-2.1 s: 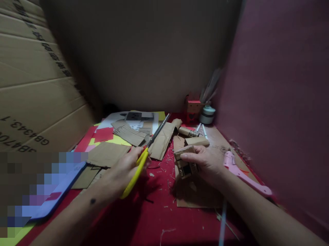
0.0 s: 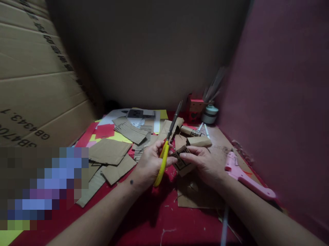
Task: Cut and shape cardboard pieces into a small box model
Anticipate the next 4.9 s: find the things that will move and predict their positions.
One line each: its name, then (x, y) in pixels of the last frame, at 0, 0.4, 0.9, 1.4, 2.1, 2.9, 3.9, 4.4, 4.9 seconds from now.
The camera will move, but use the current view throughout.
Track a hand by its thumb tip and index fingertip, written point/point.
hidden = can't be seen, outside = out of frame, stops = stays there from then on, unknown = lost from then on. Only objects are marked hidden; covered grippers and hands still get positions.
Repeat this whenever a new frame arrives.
scissors with yellow and red handles: (167, 143) (165, 143) (164, 146) (153, 162) (156, 164) (156, 167) (159, 172) (161, 171) (157, 144)
small printed cardboard box model: (184, 161) (182, 157) (185, 152) (188, 149) (188, 151) (188, 153) (188, 156) (188, 159) (188, 160)
left hand: (180, 160)/(173, 149) (179, 159)/(170, 149) (169, 155)/(169, 151) (149, 168)/(147, 169) (152, 172)/(148, 174) (153, 177)/(152, 178) (151, 187)/(153, 188) (154, 189)/(155, 189) (165, 154)/(160, 154)
right hand: (180, 155)/(177, 157) (183, 154)/(177, 149) (188, 151)/(183, 146) (191, 144)/(184, 141) (189, 144)/(182, 142) (188, 145)/(181, 146) (186, 149)/(181, 150) (184, 152)/(179, 153) (185, 151)/(185, 154)

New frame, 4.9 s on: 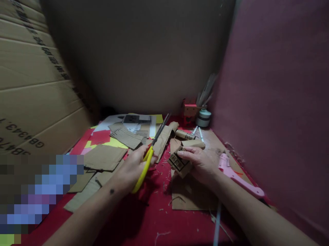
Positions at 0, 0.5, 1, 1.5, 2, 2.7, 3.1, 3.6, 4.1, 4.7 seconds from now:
scissors with yellow and red handles: (152, 149) (156, 146) (156, 147) (159, 147) (153, 146) (152, 145) (148, 144) (153, 147) (156, 151) (157, 161)
small printed cardboard box model: (180, 163) (179, 164) (178, 161) (180, 155) (177, 160) (177, 160) (175, 158) (177, 162) (182, 157) (187, 150)
left hand: (159, 158)/(154, 158) (170, 158)/(167, 153) (172, 157)/(166, 150) (172, 159)/(167, 154) (172, 156)/(164, 148) (169, 155)/(163, 150) (166, 153)/(159, 146) (170, 158)/(164, 151) (162, 160)/(158, 164) (156, 167)/(152, 171)
right hand: (178, 154)/(178, 157) (178, 154)/(174, 154) (176, 162)/(175, 158) (178, 155)/(174, 145) (176, 156)/(169, 153) (176, 156)/(175, 159) (176, 162)/(173, 159) (175, 160)/(169, 156) (176, 155)/(176, 153) (182, 147)/(180, 145)

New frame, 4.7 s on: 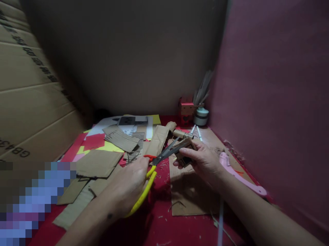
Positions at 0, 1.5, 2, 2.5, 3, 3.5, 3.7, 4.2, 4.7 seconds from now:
scissors with yellow and red handles: (154, 165) (155, 167) (155, 167) (155, 167) (156, 168) (155, 170) (155, 170) (156, 172) (155, 164)
small printed cardboard box model: (185, 152) (183, 154) (182, 154) (182, 154) (181, 156) (181, 158) (181, 158) (180, 159) (178, 161)
left hand: (153, 172)/(149, 176) (153, 174)/(149, 178) (150, 176)/(149, 182) (153, 172)/(150, 177) (149, 177)/(148, 179) (146, 181)/(149, 184) (149, 177)/(148, 183) (148, 189)/(151, 186) (150, 173)/(152, 177)
right hand: (180, 149)/(177, 147) (178, 152)/(176, 150) (177, 152)/(176, 150) (178, 152)/(177, 150) (176, 155)/(174, 152) (175, 157)/(173, 154) (176, 156)/(174, 154) (176, 154)/(172, 157) (175, 153)/(172, 157)

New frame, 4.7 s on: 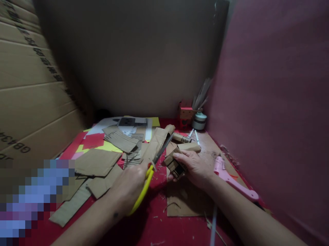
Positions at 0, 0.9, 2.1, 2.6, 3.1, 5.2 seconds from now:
scissors with yellow and red handles: (153, 165) (152, 170) (153, 173) (143, 150) (150, 148) (153, 157)
small printed cardboard box model: (175, 163) (177, 160) (177, 163) (177, 159) (171, 156) (177, 154)
left hand: (148, 173)/(149, 178) (147, 183)/(145, 188) (144, 181)/(142, 186) (154, 158)/(150, 165) (166, 155)/(160, 156) (153, 166)/(151, 170)
right hand: (173, 155)/(170, 158) (176, 153)/(170, 155) (175, 154)/(172, 156) (177, 150)/(176, 153) (174, 163)/(171, 139) (179, 150)/(177, 144)

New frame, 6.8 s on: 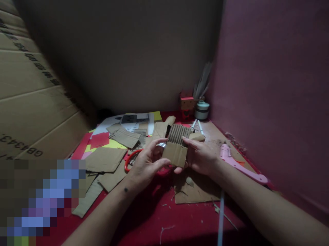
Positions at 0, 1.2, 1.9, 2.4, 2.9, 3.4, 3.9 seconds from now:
small printed cardboard box model: (176, 147) (169, 150) (173, 152) (173, 153) (174, 154) (173, 159) (174, 162)
left hand: (171, 160)/(168, 141) (164, 150)/(164, 151) (165, 152)/(161, 137) (166, 152)/(166, 147) (169, 156)/(170, 152) (166, 157)/(166, 157) (166, 159)/(167, 161)
right hand: (181, 139)/(169, 141) (178, 153)/(166, 138) (178, 151)/(167, 137) (181, 161)/(167, 140) (172, 162)/(166, 141) (177, 146)/(168, 136) (173, 161)/(165, 147)

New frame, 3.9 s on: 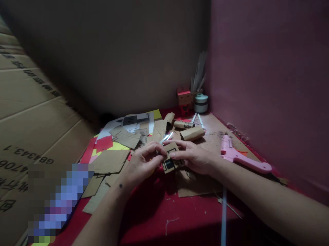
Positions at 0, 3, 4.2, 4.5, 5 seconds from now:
scissors with yellow and red handles: (153, 150) (162, 153) (160, 156) stops
small printed cardboard box model: (173, 158) (186, 131) (184, 134) (183, 135) (181, 136)
left hand: (165, 156)/(166, 158) (162, 169)/(163, 159) (157, 170)/(154, 166) (155, 172)/(154, 168) (159, 172)/(156, 169)
right hand: (171, 158)/(164, 144) (187, 130)/(187, 124) (183, 135)/(184, 126) (183, 135)/(184, 128) (181, 138)/(185, 133)

